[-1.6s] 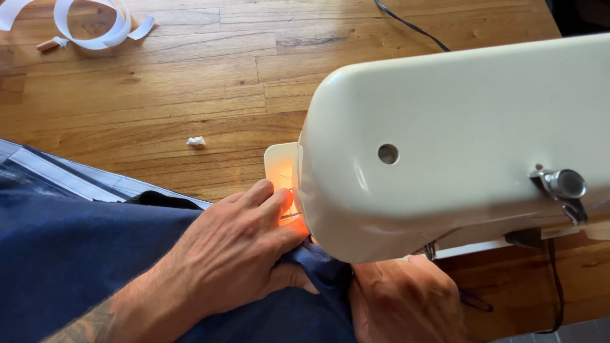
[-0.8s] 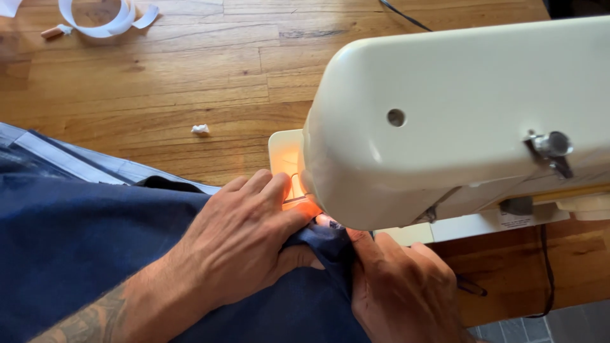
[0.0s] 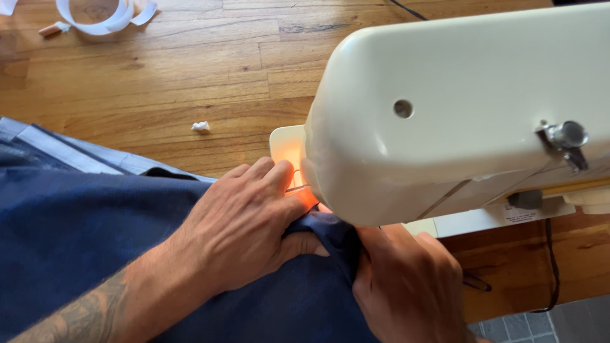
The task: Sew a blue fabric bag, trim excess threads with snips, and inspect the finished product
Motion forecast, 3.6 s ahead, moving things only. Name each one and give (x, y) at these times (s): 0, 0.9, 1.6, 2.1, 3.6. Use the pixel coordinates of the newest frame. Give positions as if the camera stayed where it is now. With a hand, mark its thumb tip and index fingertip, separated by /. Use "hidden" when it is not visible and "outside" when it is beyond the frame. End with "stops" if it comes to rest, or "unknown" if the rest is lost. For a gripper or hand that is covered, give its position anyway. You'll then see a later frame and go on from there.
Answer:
blue fabric bag with black handles: (105, 238) (123, 220) (127, 214) (128, 205) (128, 190)
left hand: (330, 250)/(303, 209) (327, 241)/(303, 209) (326, 240)/(302, 205) (325, 226)/(315, 197) (313, 204)/(295, 191)
right hand: (360, 244)/(350, 234) (341, 270)/(353, 239) (340, 266)/(345, 224) (341, 260)/(343, 224) (344, 235)/(371, 195)

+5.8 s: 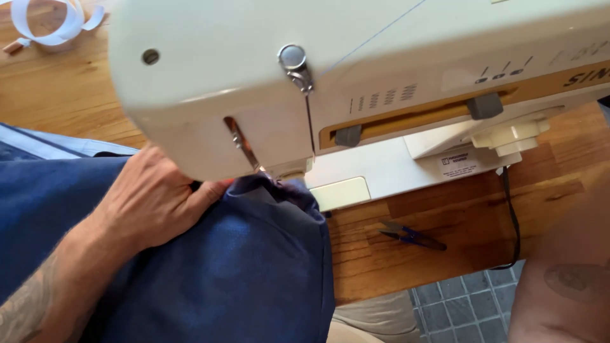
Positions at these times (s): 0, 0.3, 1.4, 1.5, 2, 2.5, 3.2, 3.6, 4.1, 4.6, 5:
blue fabric bag with black handles: (81, 229) (44, 255) (23, 224) (24, 221) (27, 218) (38, 210) (28, 221) (24, 226) outside outside outside
blue thread snips: (413, 235) (413, 235) hidden hidden hidden hidden hidden hidden (331, 285) outside (439, 328)
left hand: (228, 175)/(212, 179) (219, 205)/(240, 178) (212, 235)/(212, 186) (212, 235)/(213, 183) (216, 232)/(215, 178) (212, 231)/(215, 182) (216, 234)/(214, 181) (214, 236)/(213, 185) (234, 320)/(224, 266) outside outside/(353, 312)

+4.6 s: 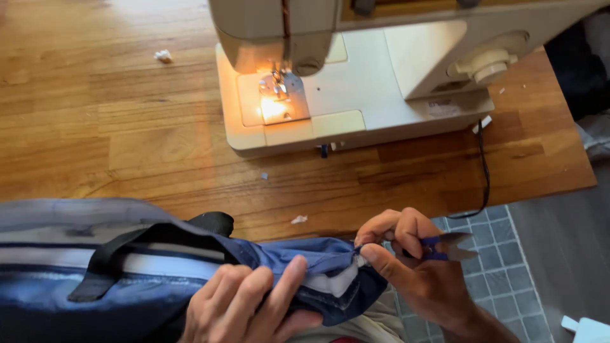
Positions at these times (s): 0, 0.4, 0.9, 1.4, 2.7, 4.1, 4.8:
blue fabric bag with black handles: (124, 281) (130, 280) (138, 264) (150, 271) (140, 286) (115, 312) (104, 319)
blue thread snips: (438, 248) (421, 207) (451, 214) (472, 224) (455, 247) (368, 237) (384, 228)
left hand: (321, 318)/(303, 264) (346, 236)/(349, 207) (363, 200)/(372, 191) (357, 206)/(370, 191) (336, 210)/(323, 206) (307, 192)/(305, 201) (303, 213)/(305, 186)
right hand: (372, 246)/(409, 253) (369, 241)/(405, 233) (381, 216)/(421, 226) (390, 213)/(433, 226) (397, 239)/(437, 246) (364, 255)/(367, 232) (382, 248)/(381, 219)

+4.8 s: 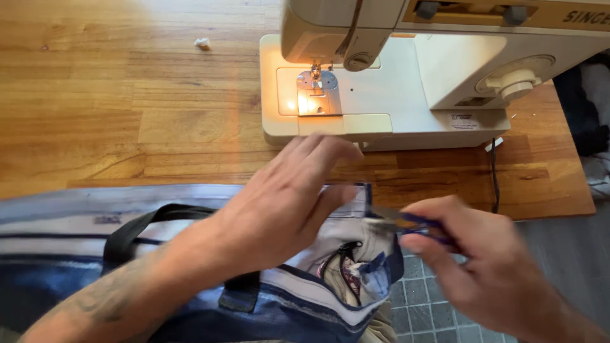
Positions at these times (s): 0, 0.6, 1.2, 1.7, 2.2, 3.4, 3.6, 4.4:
blue fabric bag with black handles: (157, 272) (172, 283) (175, 287) (180, 287) (173, 279) (180, 254) (175, 256) (166, 264)
blue thread snips: (412, 224) (467, 295) (438, 292) (464, 279) (438, 292) (374, 200) (378, 202) (365, 221)
left hand: (351, 195)/(351, 172) (340, 285)/(344, 282) (340, 298)/(355, 291) (324, 305)/(348, 297) (351, 255)/(351, 250) (335, 138)/(344, 121) (328, 191)/(344, 111) (333, 173)/(351, 133)
right hand: (410, 242)/(408, 216) (395, 277)/(433, 278) (374, 268)/(425, 271) (378, 284)/(435, 261) (384, 270)/(432, 261) (344, 190)/(336, 177) (351, 167)/(356, 177) (374, 198)/(354, 189)

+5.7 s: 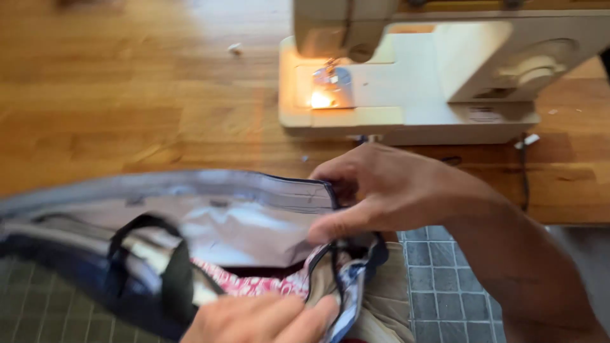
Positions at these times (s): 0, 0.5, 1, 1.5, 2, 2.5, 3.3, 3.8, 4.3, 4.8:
blue fabric bag with black handles: (172, 257) (193, 244) (204, 241) (192, 251) (299, 244) (297, 248) (286, 240) (293, 230) (299, 222) (302, 223)
left hand: (321, 322)/(330, 299) (355, 241)/(313, 245) (363, 245)/(356, 265) (357, 236)/(379, 240) (220, 233)/(205, 241) (178, 238)/(140, 258) (115, 255)/(115, 238) (125, 233)/(132, 218) (190, 201)/(179, 199) (244, 183)/(245, 122)
right hand: (315, 223)/(327, 223) (386, 193)/(375, 177) (411, 222)/(382, 227) (408, 253)/(375, 243) (608, 253)/(580, 227) (524, 253)/(494, 222) unknown

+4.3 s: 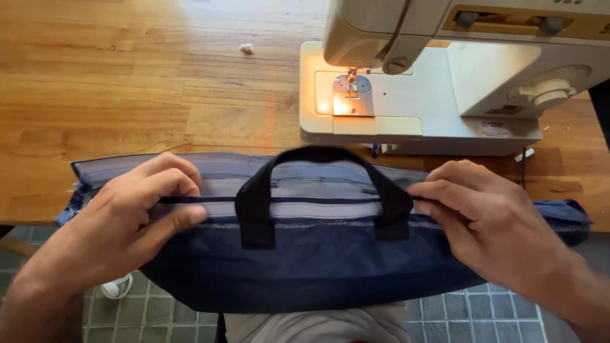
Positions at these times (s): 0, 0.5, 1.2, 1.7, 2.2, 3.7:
blue fabric bag with black handles: (319, 233) (316, 233) (338, 251) (338, 256) (330, 255) (275, 277)
left hand: (202, 210)/(189, 207) (256, 191)/(263, 129) (273, 253)/(263, 208) (327, 340)/(317, 283) (316, 305)/(309, 240) (114, 208)/(114, 213)
right hand: (417, 211)/(409, 192) (399, 214)/(395, 173) (421, 240)/(407, 222) (420, 234)/(417, 223) (444, 276)/(416, 260) (183, 236)/(175, 211)

